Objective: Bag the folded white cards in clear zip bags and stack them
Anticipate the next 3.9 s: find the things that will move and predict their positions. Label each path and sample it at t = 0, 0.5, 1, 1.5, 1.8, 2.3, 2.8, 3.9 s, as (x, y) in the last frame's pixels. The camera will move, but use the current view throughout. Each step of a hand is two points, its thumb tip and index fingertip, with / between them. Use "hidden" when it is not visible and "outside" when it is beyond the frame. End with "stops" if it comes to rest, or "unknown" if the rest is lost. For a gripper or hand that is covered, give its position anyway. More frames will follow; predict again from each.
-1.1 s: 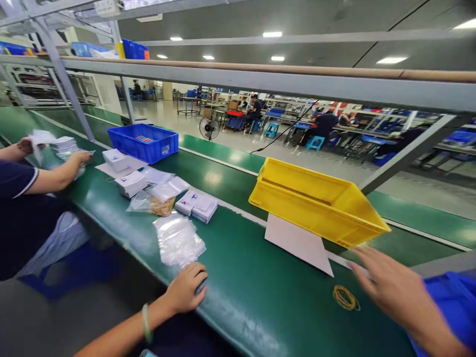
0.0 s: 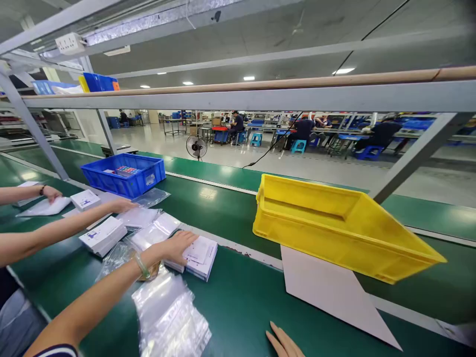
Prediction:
stack of folded white cards: (201, 255) (201, 255) (201, 255) (198, 273) (197, 272) (197, 272) (223, 292) (233, 314)
single folded white card: hidden (195, 249) (196, 215) stops
left hand: (185, 260)/(201, 238) (186, 252)/(204, 235) (207, 231)/(208, 220) (212, 276)/(213, 259) (198, 295)/(202, 269) outside/(155, 351) (218, 324)/(217, 281) (234, 332)/(235, 289)

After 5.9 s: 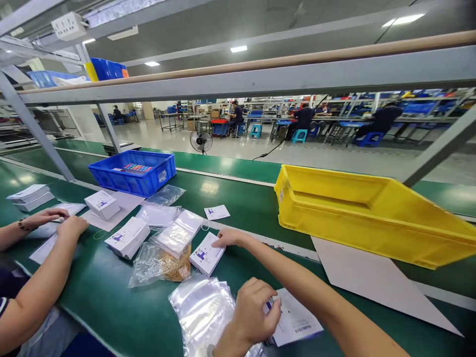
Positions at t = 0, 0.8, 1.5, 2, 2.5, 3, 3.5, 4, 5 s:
stack of folded white cards: (294, 317) (289, 317) (289, 317) (289, 317) (289, 317) (289, 317) (289, 317) (300, 305) outside
stack of folded white cards: hidden (201, 259) (216, 252) (227, 260) (209, 255) (210, 251) (215, 249) stops
white rubber band: hidden hidden hidden hidden (237, 253) (209, 226) stops
left hand: (278, 301)/(281, 304) (277, 293)/(276, 294) (213, 254)/(208, 241) (220, 253)/(225, 244) (199, 251)/(198, 241) (206, 249)/(202, 242) (293, 321)/(262, 258) (297, 328)/(278, 269) outside

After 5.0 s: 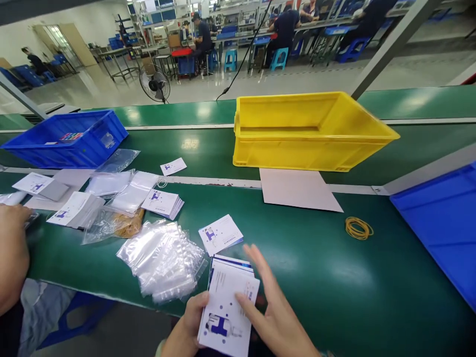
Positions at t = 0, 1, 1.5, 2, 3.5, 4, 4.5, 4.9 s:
stack of folded white cards: (229, 305) (215, 299) (214, 297) (218, 310) (207, 296) (212, 301) (209, 292) (214, 291)
left hand: (213, 294)/(248, 296) (209, 296)/(219, 290) (207, 296)/(226, 286) (220, 316)/(233, 299) unknown
right hand: (242, 286)/(250, 247) (276, 280)/(278, 257) (286, 333)/(273, 332) (284, 286)/(279, 288) (249, 315)/(230, 303) (254, 292)/(247, 286) (284, 282)/(283, 265) (275, 341)/(253, 333)

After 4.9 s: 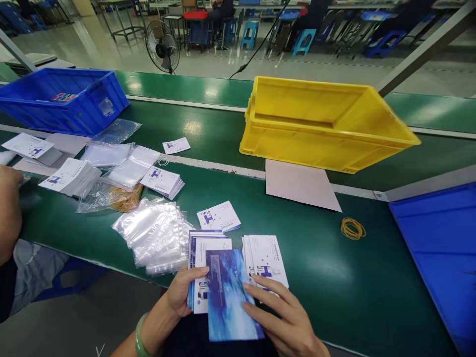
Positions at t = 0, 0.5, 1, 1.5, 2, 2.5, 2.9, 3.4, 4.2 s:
stack of folded white cards: (208, 270) (216, 279) (217, 274) (218, 277) (214, 274) (214, 273) (217, 275) (218, 273) (218, 270)
left hand: (210, 268)/(221, 257) (222, 283)/(231, 272) (214, 270)/(222, 262) (222, 277)/(230, 268) (211, 264)/(219, 260) (213, 265)/(223, 264) (213, 262)/(230, 264) unknown
right hand: (262, 319)/(243, 310) (255, 273)/(247, 269) (255, 293)/(242, 281) (252, 276)/(247, 270) (268, 273)/(268, 252) (265, 286)/(255, 283) (280, 275)/(272, 270) (273, 321)/(255, 317) (275, 273)/(275, 252)

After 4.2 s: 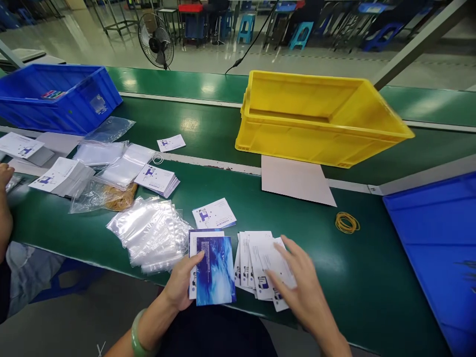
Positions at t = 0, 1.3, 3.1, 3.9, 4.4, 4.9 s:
stack of folded white cards: (211, 268) (277, 282) (290, 246) (318, 268) stops
thin stack of folded white cards: (214, 214) (214, 214) (214, 214) (209, 217) (221, 293) (210, 327)
left hand: (208, 250)/(217, 249) (278, 289)/(284, 289) (312, 274)/(296, 242) (217, 332)/(228, 328) (193, 317)/(201, 318) (194, 279)/(225, 311)
right hand: (268, 268)/(268, 248) (309, 306)/(313, 275) (293, 254)/(314, 242) (204, 241)/(198, 205) (217, 328)/(199, 280) outside/(181, 343)

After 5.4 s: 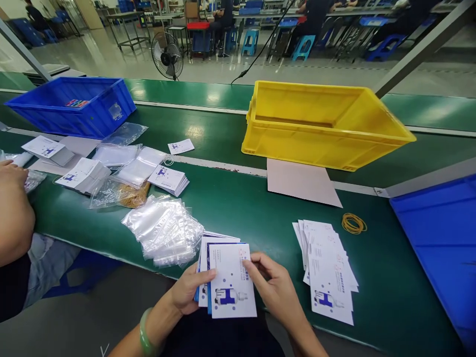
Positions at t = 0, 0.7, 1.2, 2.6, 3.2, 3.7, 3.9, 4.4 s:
thin stack of folded white cards: (223, 276) (204, 249) (202, 249) (211, 252) (213, 251) (211, 256) (205, 249) (215, 252)
left hand: (215, 272)/(227, 262) (202, 250)/(206, 242) (196, 243)/(213, 238) (211, 246)/(221, 245) (209, 241)/(215, 240) (206, 238)/(217, 241) (203, 236)/(210, 239) (221, 250)/(226, 248)
right hand: (243, 258)/(241, 270) (264, 237)/(257, 241) (262, 266)/(247, 260) (249, 251)/(241, 249) (248, 257)/(241, 238) (228, 293)/(220, 275) (244, 306)/(231, 288) (248, 244)/(253, 239)

